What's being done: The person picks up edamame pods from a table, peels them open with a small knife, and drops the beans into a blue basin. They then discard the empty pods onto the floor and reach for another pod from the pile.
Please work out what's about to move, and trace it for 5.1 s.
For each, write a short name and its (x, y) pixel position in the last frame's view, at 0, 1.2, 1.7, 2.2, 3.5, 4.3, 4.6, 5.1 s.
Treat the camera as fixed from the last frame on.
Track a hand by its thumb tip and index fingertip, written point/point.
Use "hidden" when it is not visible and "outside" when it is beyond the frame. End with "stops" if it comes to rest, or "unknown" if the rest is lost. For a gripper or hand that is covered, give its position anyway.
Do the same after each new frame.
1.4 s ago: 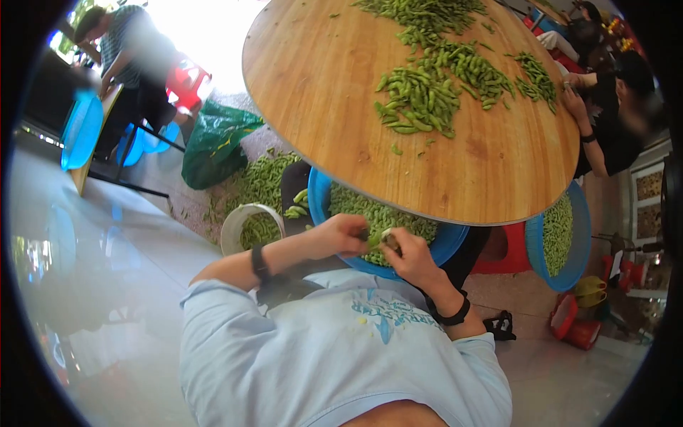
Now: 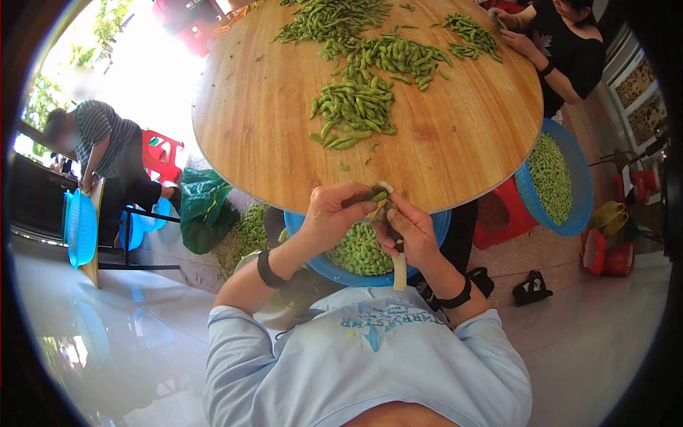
small knife with cream handle: (398, 252) (401, 257) (398, 235) (392, 240) (393, 247) (386, 228) (392, 225) (392, 233)
green edamame pod: (379, 196) (385, 214) (387, 223) (313, 238) hidden hidden hidden hidden
left hand: (370, 206)/(372, 197) (376, 221)/(378, 209) (375, 235)/(380, 224) (309, 248)/(314, 240) (369, 210)/(364, 184) (363, 210)/(360, 186) (368, 213)/(364, 194) (336, 156)/(338, 147)
right hand: (394, 212)/(376, 190) (391, 226)/(382, 214) (385, 230)/(390, 211) (383, 241)/(386, 225) (385, 215)/(370, 192) (380, 222)/(372, 201) (378, 222)/(380, 203) (380, 236)/(379, 218)

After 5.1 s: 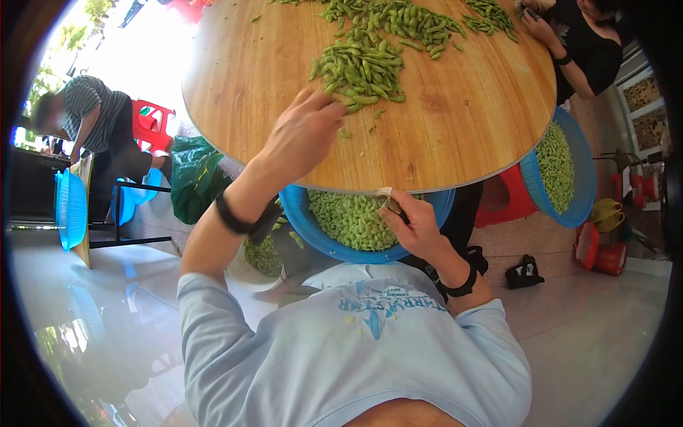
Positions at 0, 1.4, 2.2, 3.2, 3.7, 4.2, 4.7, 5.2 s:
small knife with cream handle: (397, 210) (413, 236) (413, 196) (411, 215) (382, 218) (412, 216) (408, 223) (410, 231)
green edamame pod: hidden (393, 181) (398, 179) (392, 206) hidden hidden hidden hidden
green edamame pod: hidden (348, 110) (348, 110) (348, 110) (348, 110) (376, 130) (393, 160) (392, 175)
left hand: (339, 122)/(342, 112) (374, 184)/(375, 179) (384, 194)/(386, 183) (381, 221)/(386, 204) (312, 136)/(317, 130) (363, 139)/(364, 126) (382, 171)/(382, 157) (373, 182)/(375, 170)
right hand: (384, 213)/(384, 193) (409, 190)/(386, 178) (398, 186)/(406, 160) (403, 215)/(404, 202) (377, 224)/(375, 207) (414, 173)/(397, 156) (409, 181)/(390, 157) (407, 185)/(388, 171)

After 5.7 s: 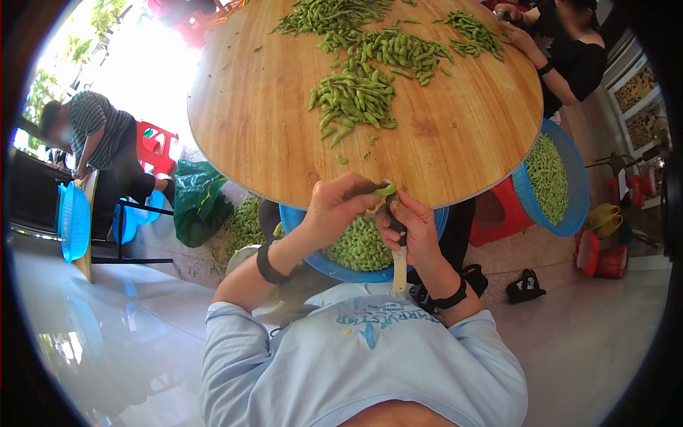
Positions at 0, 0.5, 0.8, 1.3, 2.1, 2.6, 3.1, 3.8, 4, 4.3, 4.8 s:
small knife with cream handle: (400, 246) (406, 219) (402, 218) (383, 243) (379, 238) (405, 237) (405, 247) (401, 258) (397, 263) (403, 245) (396, 229)
green edamame pod: (385, 191) (391, 202) (389, 219) (376, 238) hidden hidden hidden hidden hidden hidden hidden
green edamame pod: (340, 136) (340, 136) (340, 136) (340, 136) (340, 136) (381, 170) (389, 190) (383, 204) (378, 205) (387, 211) (386, 228)
left hand: (374, 197)/(373, 194) (375, 222)/(378, 212) (380, 239)/(381, 229) (367, 241)/(373, 235) (318, 162)/(318, 153) (371, 175)/(374, 179) (374, 197)/(373, 197) (367, 217)/(375, 198) (370, 219)/(372, 204) (371, 224)/(376, 216) (378, 249)/(378, 239)
right hand: (399, 203)/(385, 199) (390, 213)/(397, 189) (393, 222)/(394, 207) (385, 247)/(385, 236) (376, 242)/(377, 230) (403, 199)/(387, 183) (403, 205)/(386, 189) (395, 211)/(382, 209) (390, 219)/(378, 218) (387, 222)/(385, 206) (392, 230)/(391, 213)

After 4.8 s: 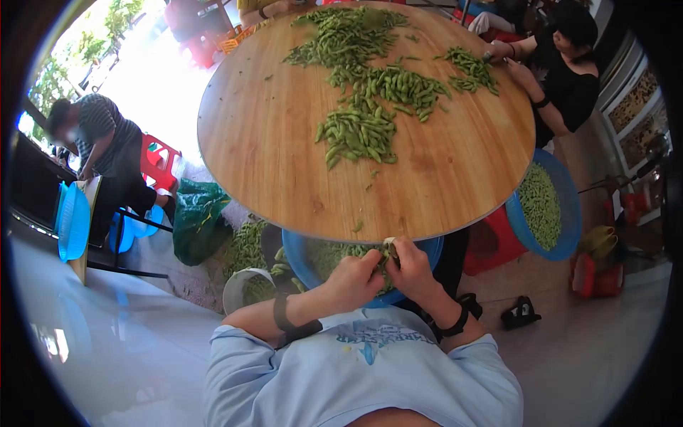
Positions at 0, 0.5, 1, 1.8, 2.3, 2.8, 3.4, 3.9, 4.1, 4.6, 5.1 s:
small knife with cream handle: (394, 256) (397, 268) (390, 273) (395, 265) (396, 266) (400, 268) (397, 249) (386, 262) (384, 259) (394, 262) (396, 266)
small green pod scraps: hidden (370, 198) (303, 183) (222, 167) stops
green edamame pod: hidden hidden hidden (334, 149) (379, 223) (384, 233) (383, 239) (279, 199) (244, 185) stops
green edamame pod: hidden hidden hidden hidden hidden hidden hidden hidden hidden (358, 194) (379, 218)
left hand: (377, 273)/(378, 265) (358, 218)/(361, 199) (337, 197)/(340, 186) (339, 166)/(337, 160) (374, 225)/(375, 224) (372, 228)/(378, 228) (376, 242)/(377, 243) (293, 186)/(297, 176) (326, 156)/(326, 148) (349, 200)/(353, 201) (367, 224)/(372, 224)
right hand: (390, 257)/(390, 241) (393, 272)/(396, 260) (386, 277)/(388, 267) (391, 237)/(381, 218) (391, 233)/(378, 213) (390, 243)/(379, 225) (389, 249)/(388, 235) (383, 263)/(381, 252) (379, 265)/(374, 248) (391, 225)/(375, 212) (391, 232)/(376, 212)

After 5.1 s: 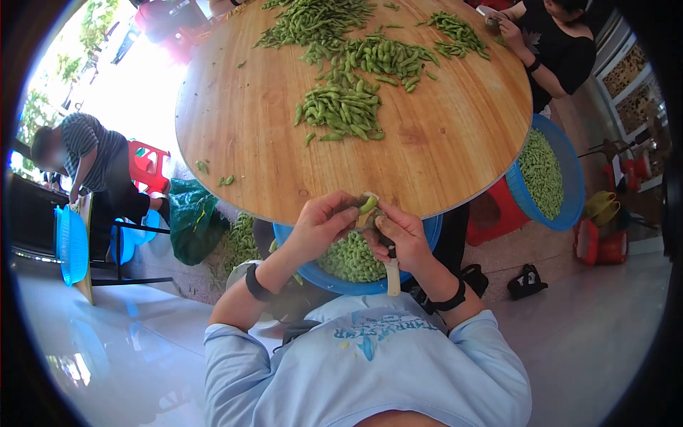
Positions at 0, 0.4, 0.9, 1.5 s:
small knife with cream handle: (391, 255) (394, 256) (395, 266) (400, 243)
green edamame pod: (368, 204) (374, 209) (376, 215) (382, 223)
left hand: (355, 212)/(361, 210) (357, 210)/(364, 210) (362, 229)/(363, 211) (372, 246)/(374, 228)
right hand: (382, 219)/(364, 197) (385, 221)/(367, 205) (387, 220)/(372, 218) (386, 231)/(391, 208)

